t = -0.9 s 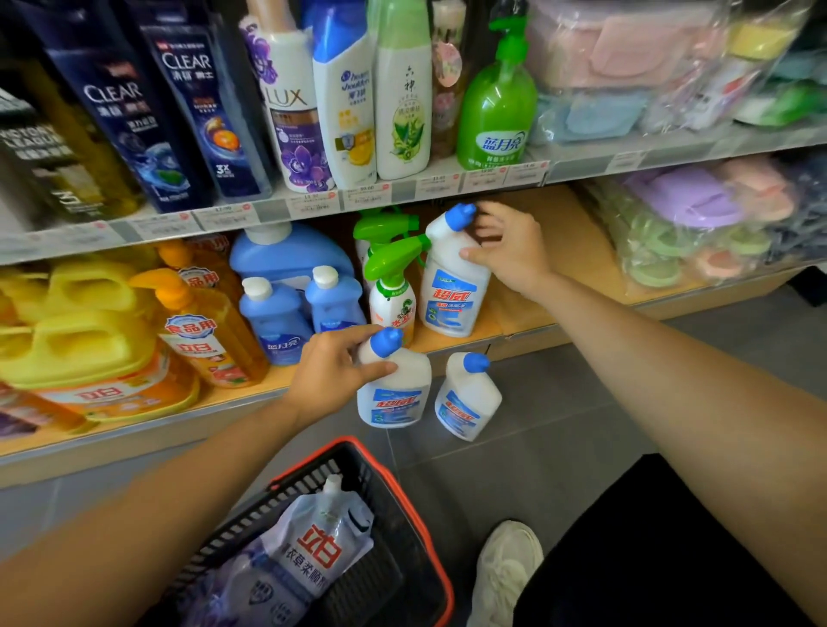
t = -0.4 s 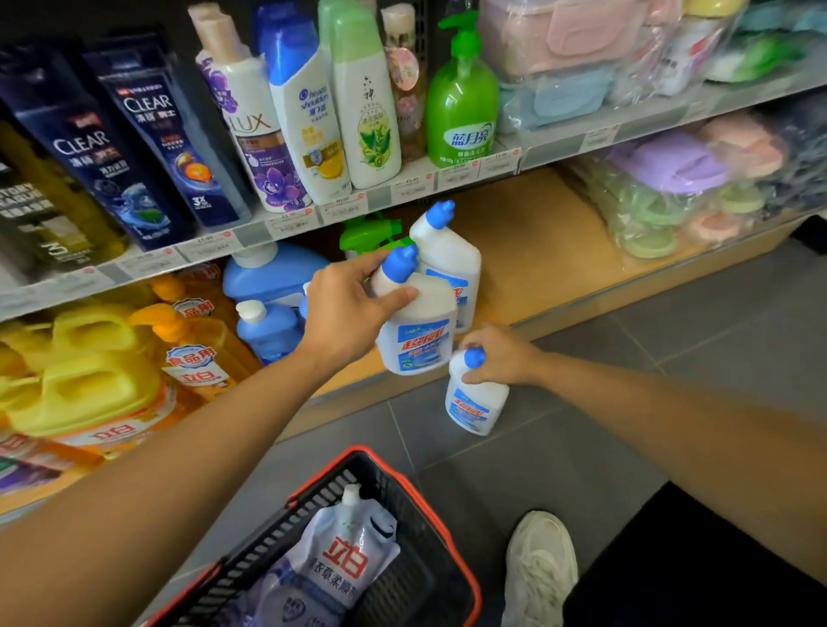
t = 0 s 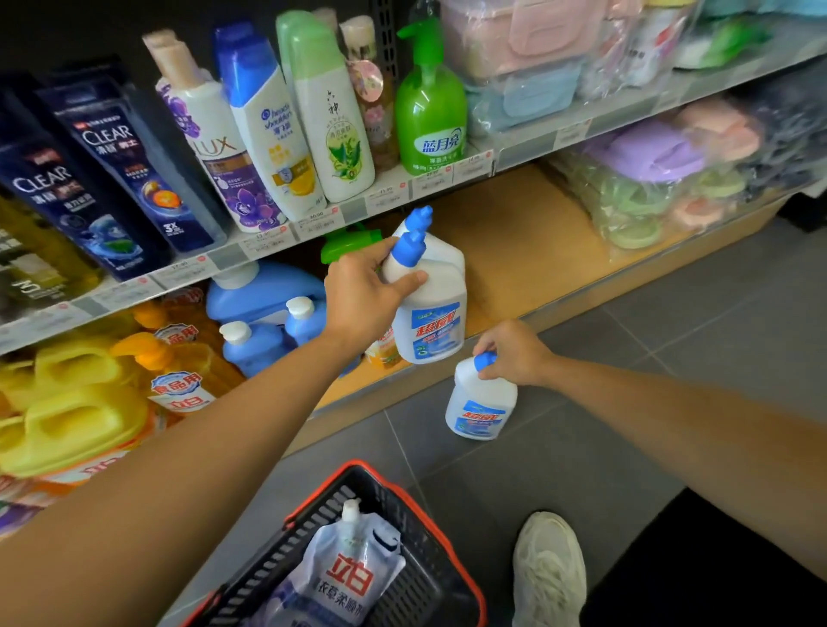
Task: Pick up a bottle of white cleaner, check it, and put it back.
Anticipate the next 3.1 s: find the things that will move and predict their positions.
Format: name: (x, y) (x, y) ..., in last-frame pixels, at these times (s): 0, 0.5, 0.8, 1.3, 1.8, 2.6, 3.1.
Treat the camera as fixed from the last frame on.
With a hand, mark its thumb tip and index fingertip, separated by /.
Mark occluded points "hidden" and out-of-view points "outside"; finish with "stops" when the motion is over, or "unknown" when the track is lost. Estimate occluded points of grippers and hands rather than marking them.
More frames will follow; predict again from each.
white cleaner bottle with blue cap: (428, 305) (447, 283) (443, 284) (403, 265) stops
white cleaner bottle with blue cap: (481, 398) (530, 355) (534, 327) (480, 294) (463, 292) (439, 289) (435, 280)
left hand: (420, 269)/(406, 242) (435, 253)/(420, 225) (438, 256)/(414, 226) (439, 317)/(422, 282) (456, 315)/(424, 287) (404, 307)/(388, 286) (362, 290)/(343, 265)
right hand: (479, 376)/(478, 356) (524, 321)/(519, 304) (526, 294)/(519, 277) (475, 252)/(461, 236) (450, 253)/(437, 232) (448, 304)/(458, 243) (429, 292)/(442, 252)

